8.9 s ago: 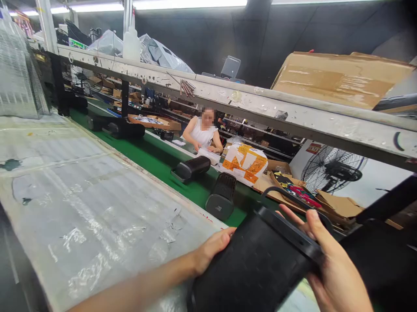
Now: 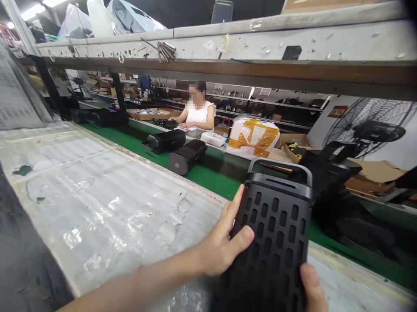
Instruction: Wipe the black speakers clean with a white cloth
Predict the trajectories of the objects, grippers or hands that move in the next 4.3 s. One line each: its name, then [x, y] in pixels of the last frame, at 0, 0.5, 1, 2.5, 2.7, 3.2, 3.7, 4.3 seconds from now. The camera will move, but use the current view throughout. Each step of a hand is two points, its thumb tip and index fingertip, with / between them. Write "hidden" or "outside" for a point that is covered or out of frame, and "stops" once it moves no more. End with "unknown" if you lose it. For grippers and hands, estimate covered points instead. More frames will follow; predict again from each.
black speaker with handle: [268, 247] [265, 255] [287, 265] [240, 225] [214, 204] [214, 197] [205, 159] [199, 159]
black speaker with handle: [324, 180] [324, 180] [324, 180] [324, 180] [324, 180] [324, 180] [324, 180] [296, 184]
white cloth: hidden hidden hidden [300, 271] [300, 271] [300, 271] [300, 271] outside
left hand: [254, 233]/[241, 189] [234, 206]/[244, 193] outside/[309, 306] [248, 235]/[229, 172] [220, 182]/[216, 169] [236, 211]/[229, 185] [238, 180]/[233, 160] [277, 186]/[259, 170]
right hand: [309, 262]/[280, 219] [300, 247]/[264, 241] [332, 243]/[290, 234] [259, 242]/[249, 232] [253, 245]/[257, 269] [295, 238]/[284, 245] [256, 241]/[251, 254] [283, 237]/[278, 250]

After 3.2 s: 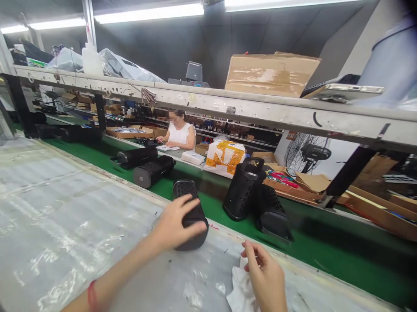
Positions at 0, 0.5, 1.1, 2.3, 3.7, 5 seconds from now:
black speaker with handle: [190, 214] [191, 177] [161, 176] stops
black speaker with handle: [243, 190] [243, 190] [233, 196] [196, 222] [199, 227] [239, 249]
white cloth: [242, 290] [242, 290] [255, 299] [204, 258] [213, 289] [243, 296]
left hand: [202, 223]/[199, 201] [209, 196]/[205, 178] [236, 200]/[225, 187] [209, 224]/[199, 206] [209, 230]/[203, 207] [224, 302]/[223, 218]
right hand: [246, 241]/[241, 250] [219, 249]/[217, 263] [242, 244]/[239, 257] [211, 259]/[229, 233] [228, 238]/[224, 224] [269, 276]/[286, 243]

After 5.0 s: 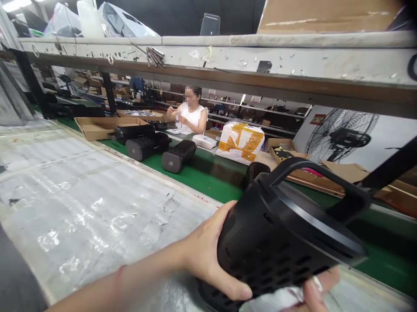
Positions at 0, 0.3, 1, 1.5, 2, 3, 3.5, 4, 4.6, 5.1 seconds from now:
black speaker with handle: [280, 247] [259, 234] [238, 226] [233, 223] [236, 221] [239, 221] [245, 225] [244, 222] [241, 220] [248, 222]
white cloth: [277, 300] [258, 287] [250, 263] [264, 243] [248, 216] [234, 213] [265, 186] [288, 206] [291, 187] [310, 186]
left hand: [251, 302]/[245, 205] [248, 278]/[241, 198] [237, 247]/[233, 195] [235, 241]/[230, 192] [236, 248]/[231, 196] [235, 251]/[230, 195] [246, 273]/[235, 193] [243, 263]/[235, 194] [242, 255]/[232, 194] [244, 265]/[234, 196]
right hand: [309, 277]/[331, 240] [278, 244]/[312, 234] [254, 246]/[262, 239] [270, 188]/[270, 185] [240, 214]/[236, 208] [242, 227]/[226, 207] [263, 207]/[265, 174] [277, 203]/[309, 178] [274, 201]/[287, 183] [290, 192]/[317, 169]

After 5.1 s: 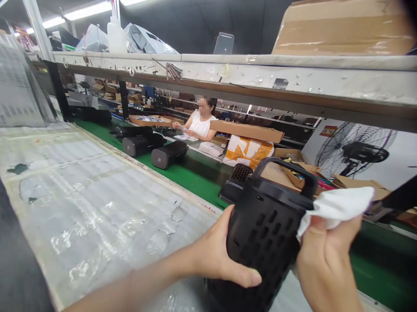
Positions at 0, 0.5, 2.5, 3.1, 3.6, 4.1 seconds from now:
black speaker with handle: [264, 241] [259, 239] [250, 234] [239, 222] [246, 231] [247, 258]
white cloth: [336, 208] [298, 244] [267, 268] [231, 279] outside outside
left hand: [262, 289]/[248, 210] [262, 282]/[248, 209] [253, 266]/[244, 205] [241, 228]/[235, 202] [250, 239]/[238, 205] [251, 237]/[249, 238]
right hand: [312, 212]/[341, 189] [288, 221]/[336, 187] [265, 213]/[318, 199] [234, 245]/[263, 220] [293, 268]/[299, 251] [274, 280]/[264, 250]

